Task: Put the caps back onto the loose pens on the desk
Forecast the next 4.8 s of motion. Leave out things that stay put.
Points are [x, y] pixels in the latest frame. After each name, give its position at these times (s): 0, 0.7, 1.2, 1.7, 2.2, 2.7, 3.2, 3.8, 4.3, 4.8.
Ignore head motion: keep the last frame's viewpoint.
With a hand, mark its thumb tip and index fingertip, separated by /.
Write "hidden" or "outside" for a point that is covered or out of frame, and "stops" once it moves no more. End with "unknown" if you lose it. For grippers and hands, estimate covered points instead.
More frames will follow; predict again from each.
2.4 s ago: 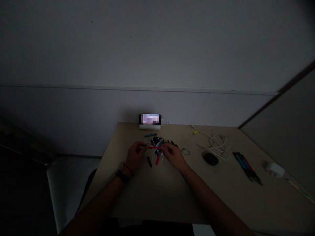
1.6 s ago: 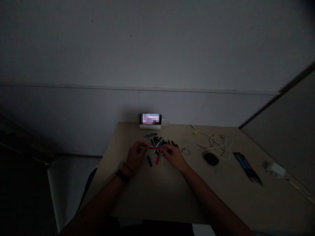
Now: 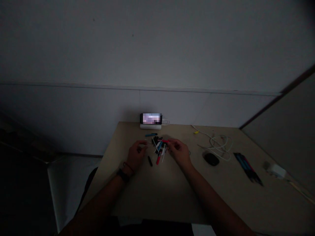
red pen barrel with black grip: [165, 141] [160, 145] [160, 145] [158, 143] [167, 136] [165, 137] [163, 142] [159, 146] stops
left hand: [147, 147]/[147, 143] [147, 146]/[146, 144] [145, 145]/[145, 144] [145, 145]/[146, 144] [145, 145]/[146, 144] [145, 145]/[147, 145] [146, 146]/[148, 145] [153, 154]/[153, 157] [155, 157]/[151, 164] [153, 154]/[149, 161]
right hand: [167, 143]/[166, 142] [174, 139]/[173, 143] [178, 138]/[176, 143] [160, 146]/[161, 145] [168, 140]/[166, 141] [165, 143]/[166, 145] [165, 148]/[166, 150] [162, 147]/[163, 150] stops

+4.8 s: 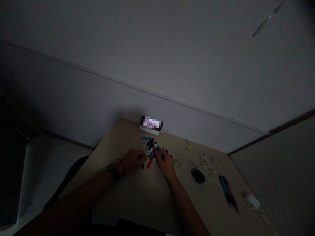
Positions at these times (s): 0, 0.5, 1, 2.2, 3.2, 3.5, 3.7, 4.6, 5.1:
black pen cap: [143, 165] [143, 165] [143, 165] [143, 165] [143, 165] [143, 165] [145, 164] [146, 150] [147, 152]
left hand: [147, 157]/[142, 163] [148, 157]/[147, 159] [148, 156]/[147, 158] [148, 156]/[146, 160] [148, 159]/[146, 160] [144, 167]/[146, 158] [144, 164]/[145, 163] [143, 152]/[141, 150] [143, 153]/[141, 151]
right hand: [156, 153]/[155, 157] [158, 152]/[156, 157] [157, 153]/[155, 158] [156, 154]/[154, 158] [157, 153]/[155, 158] [158, 153]/[156, 157] [157, 153]/[156, 158] [160, 151]/[158, 155] [153, 155]/[152, 151]

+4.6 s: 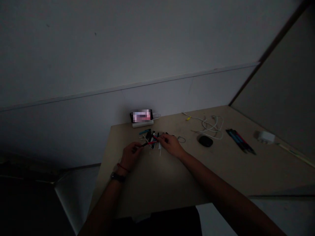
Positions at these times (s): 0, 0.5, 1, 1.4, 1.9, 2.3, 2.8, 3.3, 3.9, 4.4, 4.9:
red pen barrel with black grip: [154, 140] [153, 143] [155, 134] [160, 132] [163, 130] [162, 131] [159, 133] [159, 134] [158, 135] stops
black pen cap: [143, 146] [144, 146] [138, 142] [133, 143] [127, 143] [131, 146] [136, 149] [140, 152] [138, 152] [139, 153] [134, 147]
left hand: [143, 148]/[142, 147] [143, 148]/[142, 147] [139, 145]/[140, 140] [135, 143]/[134, 141] [130, 144]/[128, 144] [130, 145]/[129, 147] [142, 148]/[142, 147] [144, 151]/[146, 149] [144, 151]/[144, 150] [143, 151]/[144, 151] [143, 143]/[144, 144]
right hand: [158, 139]/[158, 143] [155, 145]/[153, 142] [157, 137]/[154, 136] [160, 135]/[158, 134] [161, 133]/[161, 134] [160, 134]/[160, 134] [159, 136]/[159, 136] [158, 137]/[158, 137] [158, 138]/[158, 138] [157, 138]/[158, 138] [156, 141]/[158, 140]

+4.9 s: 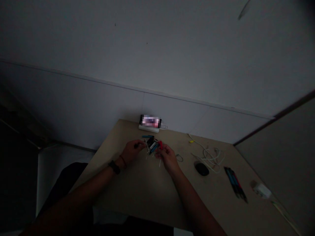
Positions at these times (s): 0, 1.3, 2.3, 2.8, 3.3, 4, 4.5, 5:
red pen barrel with black grip: [161, 146] [161, 150] [161, 148] [157, 152] [157, 152] [156, 152] [154, 153] [130, 177]
black pen cap: [137, 146] [147, 153] [144, 148] [144, 148] [145, 149] [145, 150] [140, 142] [139, 140]
left hand: [146, 145]/[145, 146] [154, 153]/[158, 151] [153, 148]/[154, 148] [153, 147]/[154, 147] [153, 148]/[154, 149] [152, 149]/[155, 149] [147, 139]/[148, 141] [145, 137]/[147, 140]
right hand: [158, 149]/[160, 149] [155, 150]/[154, 154] [158, 147]/[155, 150] [153, 152]/[152, 155] [154, 151]/[151, 153] [153, 150]/[152, 157] [150, 154]/[150, 158] [128, 179]/[129, 175]

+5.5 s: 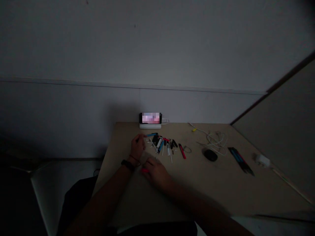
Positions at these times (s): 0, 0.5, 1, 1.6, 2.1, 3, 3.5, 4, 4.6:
red pen barrel with black grip: [146, 171] [148, 167] [156, 159] [165, 159] [166, 159] [159, 160] [159, 159] [160, 159] [165, 162]
black pen cap: [137, 140] [139, 145] [140, 152] hidden hidden [142, 158] [143, 159] [140, 158] hidden
left hand: [143, 133]/[146, 138] [145, 135]/[149, 140] [146, 147]/[148, 153] [154, 161]/[156, 156] [156, 160]/[156, 160] [150, 156]/[151, 155] [151, 157]/[152, 156] [147, 153]/[151, 153] [143, 151]/[147, 154]
right hand: [142, 173]/[141, 169] [146, 166]/[143, 165] [154, 160]/[149, 161] [158, 157]/[156, 157] [158, 158]/[156, 158] [154, 160]/[152, 156] [156, 159]/[153, 154] [157, 159]/[155, 155] [162, 162]/[161, 158]

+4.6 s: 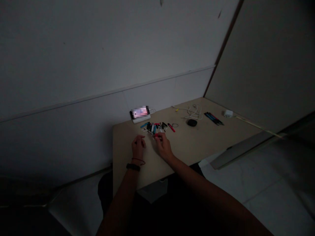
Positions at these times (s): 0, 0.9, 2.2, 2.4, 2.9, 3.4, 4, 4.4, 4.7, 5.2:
red pen barrel with black grip: [158, 136] [154, 137] [147, 138] [149, 139] [155, 132] [158, 135] [155, 135] stops
white pen refill: [163, 134] [163, 134] [163, 134] [165, 132] [155, 122] [156, 118] [157, 118] [159, 118] [160, 119] [155, 123]
left hand: [140, 135]/[144, 137] [154, 141]/[156, 137] [149, 139]/[152, 138] [149, 140]/[153, 137] [155, 133]/[158, 135] [157, 137]/[161, 138] [156, 135]/[159, 139] [156, 135]/[159, 138] stops
right hand: [156, 136]/[155, 136] [153, 138]/[152, 137] [173, 140]/[174, 141] [170, 138]/[171, 140] [157, 128]/[160, 130] [159, 125]/[160, 128] [158, 125]/[159, 128] [158, 125]/[159, 127] [158, 125]/[159, 127] [156, 129]/[156, 129]

